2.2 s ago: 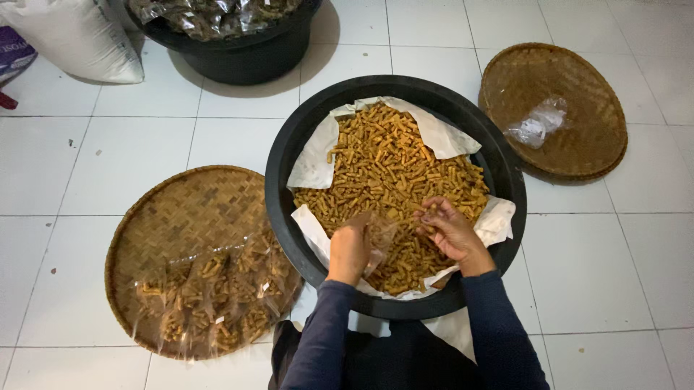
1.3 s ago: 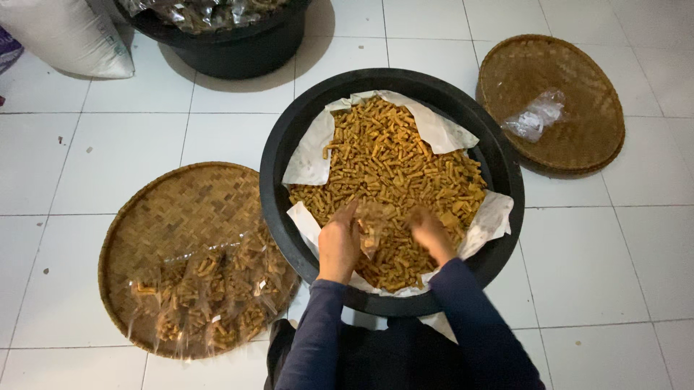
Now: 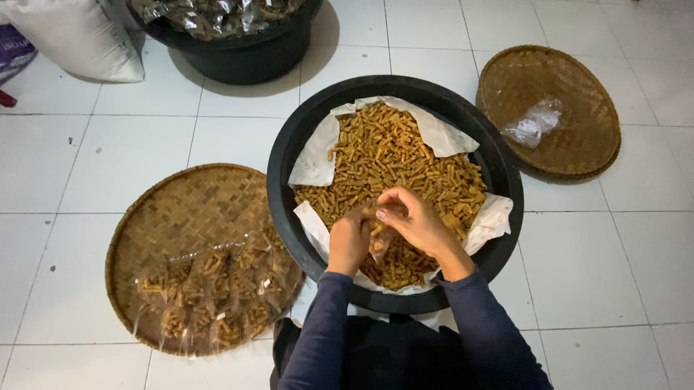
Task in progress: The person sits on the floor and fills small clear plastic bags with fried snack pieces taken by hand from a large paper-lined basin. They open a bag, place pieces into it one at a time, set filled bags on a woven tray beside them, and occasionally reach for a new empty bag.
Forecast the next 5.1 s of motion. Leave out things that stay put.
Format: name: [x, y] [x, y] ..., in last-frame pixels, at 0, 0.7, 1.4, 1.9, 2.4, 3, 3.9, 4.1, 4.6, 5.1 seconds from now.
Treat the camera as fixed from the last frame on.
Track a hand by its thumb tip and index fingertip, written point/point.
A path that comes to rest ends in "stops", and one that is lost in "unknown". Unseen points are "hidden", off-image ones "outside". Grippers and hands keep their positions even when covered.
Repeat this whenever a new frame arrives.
small clear plastic bag: [377, 233] [362, 222] [207, 226] [234, 241] stops
small clear plastic bag: hidden hidden hidden hidden hidden hidden hidden hidden [514, 327] [443, 254]
left hand: [366, 221]/[367, 209] [346, 209]/[340, 190] [194, 215]/[173, 205] [241, 259]/[226, 252] [454, 313]/[455, 291] [458, 309]/[462, 289] [454, 306]/[458, 292] [454, 306]/[455, 293] [434, 280]/[429, 271] [414, 244]/[420, 241]
right hand: [380, 212]/[379, 202] [414, 227]/[415, 223] [416, 228]/[416, 224] [438, 234]/[438, 227] [495, 325]/[503, 320] [458, 315]/[464, 315] [463, 310]/[468, 310] [471, 310]/[475, 310] [531, 320]/[537, 325] [475, 256]/[484, 258]

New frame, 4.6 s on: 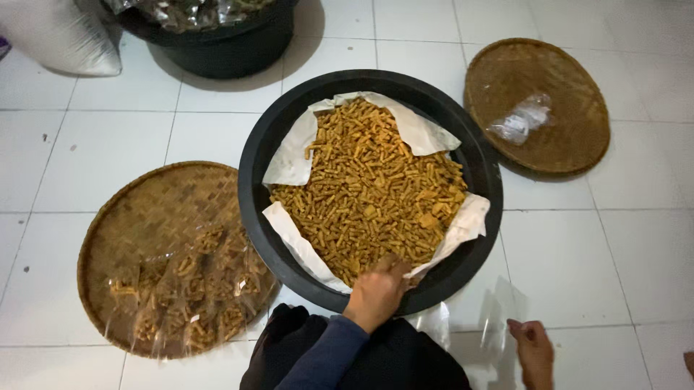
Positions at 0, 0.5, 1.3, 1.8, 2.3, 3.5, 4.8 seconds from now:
small clear plastic bag: [494, 327] [417, 255] [366, 252] [352, 264] [353, 252] [311, 227] [319, 226]
left hand: [409, 282]/[405, 272] [387, 246]/[395, 242] [351, 238]/[330, 255] [334, 233]/[332, 232] [351, 240]/[347, 239] [295, 225]/[296, 212] [301, 221]/[301, 210]
right hand: [511, 320]/[517, 325] [449, 258]/[458, 260] [377, 230]/[383, 226] [375, 223]/[378, 215] [366, 242]/[362, 241] [347, 184]/[341, 176] [339, 238]/[340, 227]

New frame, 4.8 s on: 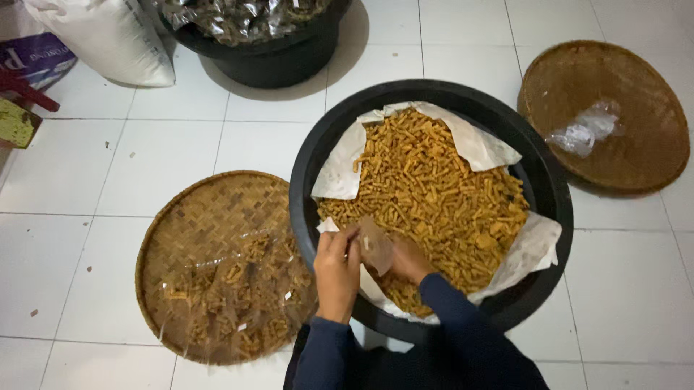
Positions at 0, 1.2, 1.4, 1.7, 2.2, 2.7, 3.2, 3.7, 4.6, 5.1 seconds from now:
small clear plastic bag: [373, 245] [382, 239] [376, 234] [376, 236] [395, 235] [391, 242] [384, 234] [373, 233] [395, 242] [288, 218]
handful of fried snack sticks: hidden hidden hidden [399, 259] [427, 226] [394, 227] hidden hidden hidden hidden
left hand: [354, 239]/[355, 227] [363, 236]/[364, 222] [360, 230]/[356, 211] [360, 233]/[356, 215] [383, 241]/[381, 216] [387, 243]/[388, 222] [369, 232]/[364, 213] [359, 233]/[351, 212] [385, 240]/[384, 220] [260, 238]/[250, 210]
right hand: [383, 252]/[384, 240] [407, 216]/[414, 211] [378, 276]/[386, 248] [397, 272]/[399, 252] [425, 201]/[431, 193] [399, 231]/[395, 227] [463, 217]/[456, 218] [396, 270]/[396, 248] [407, 230]/[407, 212] [493, 280]/[489, 272]

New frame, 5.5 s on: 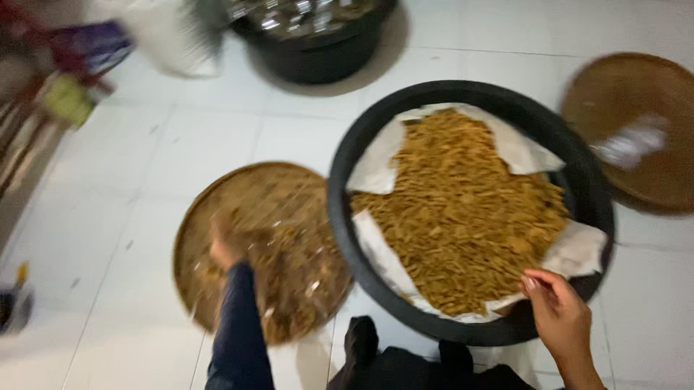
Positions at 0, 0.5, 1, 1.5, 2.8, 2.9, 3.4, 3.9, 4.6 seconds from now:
small clear plastic bag: [239, 231] [246, 236] [252, 240] stops
small clear plastic bag: hidden hidden hidden [501, 349] [522, 283] [488, 261] [452, 260] [448, 274] [441, 277]
left hand: [216, 211]/[213, 200] [243, 256]/[227, 244] [421, 276]/[409, 252] [399, 258]/[392, 247] [441, 248]/[450, 249] [434, 237]/[443, 238] [414, 247]/[416, 250] [448, 259]/[434, 257] [440, 255]/[433, 254]
right hand: [530, 283]/[528, 273] [658, 316]/[658, 310] [502, 356]/[521, 370] [492, 355]/[524, 364] [587, 303]/[576, 300] [546, 273]/[538, 273] [495, 242]/[490, 243] [445, 246]/[457, 244] [445, 255]/[444, 249]

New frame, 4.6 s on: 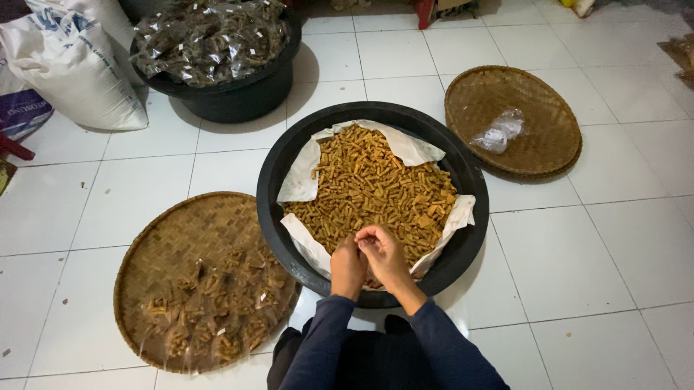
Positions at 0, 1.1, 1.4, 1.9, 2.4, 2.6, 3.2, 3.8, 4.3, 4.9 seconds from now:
small clear plastic bag: [365, 260] [368, 236] [352, 235] [332, 234] [335, 234] [336, 233] [342, 235] [351, 235] [349, 236] [333, 236]
handful of fried snack sticks: hidden hidden hidden hidden hidden hidden [366, 240] [358, 205] [349, 222] hidden
left hand: [362, 243]/[358, 243] [353, 248]/[359, 233] [337, 237]/[339, 232] [320, 232]/[319, 225] [325, 232]/[323, 224] [327, 231]/[323, 221] [333, 231]/[330, 221] [341, 230]/[338, 220] [336, 229]/[330, 220] [320, 241]/[319, 217]
right hand: [363, 240]/[361, 235] [380, 252]/[362, 240] [380, 210]/[377, 209] [341, 272]/[335, 260] [364, 235]/[372, 217] [355, 269]/[354, 237] [368, 248]/[357, 235] [356, 210]/[360, 202] [361, 228]/[352, 224] [373, 219]/[391, 199]

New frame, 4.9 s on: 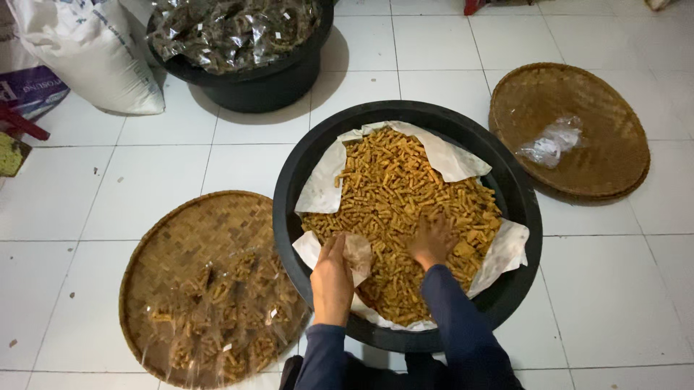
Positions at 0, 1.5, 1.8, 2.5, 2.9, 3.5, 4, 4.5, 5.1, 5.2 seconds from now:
small clear plastic bag: [356, 257] [355, 257] [340, 256] [334, 254] [335, 255] [350, 255] [370, 256] [372, 257] [367, 252] [364, 249]
handful of fried snack sticks: hidden [352, 264] [337, 262] [332, 261] [333, 261] [348, 262] hidden hidden hidden hidden
handful of fried snack sticks: hidden hidden hidden hidden hidden [371, 286] [404, 232] [381, 242] hidden hidden
left hand: [341, 261]/[341, 234] [338, 260]/[336, 237] [324, 261]/[321, 235] [318, 258]/[314, 236] [319, 258]/[316, 235] [334, 254]/[332, 232] [357, 253]/[355, 235] [359, 253]/[356, 234] [352, 255]/[347, 232] [348, 254]/[344, 232]
right hand: [399, 234]/[421, 212] [393, 240]/[405, 212] [347, 272]/[345, 244] [366, 260]/[360, 238] [355, 284]/[348, 264] [380, 289]/[369, 281] [399, 238]/[396, 230] [378, 253]/[371, 236] [399, 218]/[395, 219] [392, 232]/[393, 231]

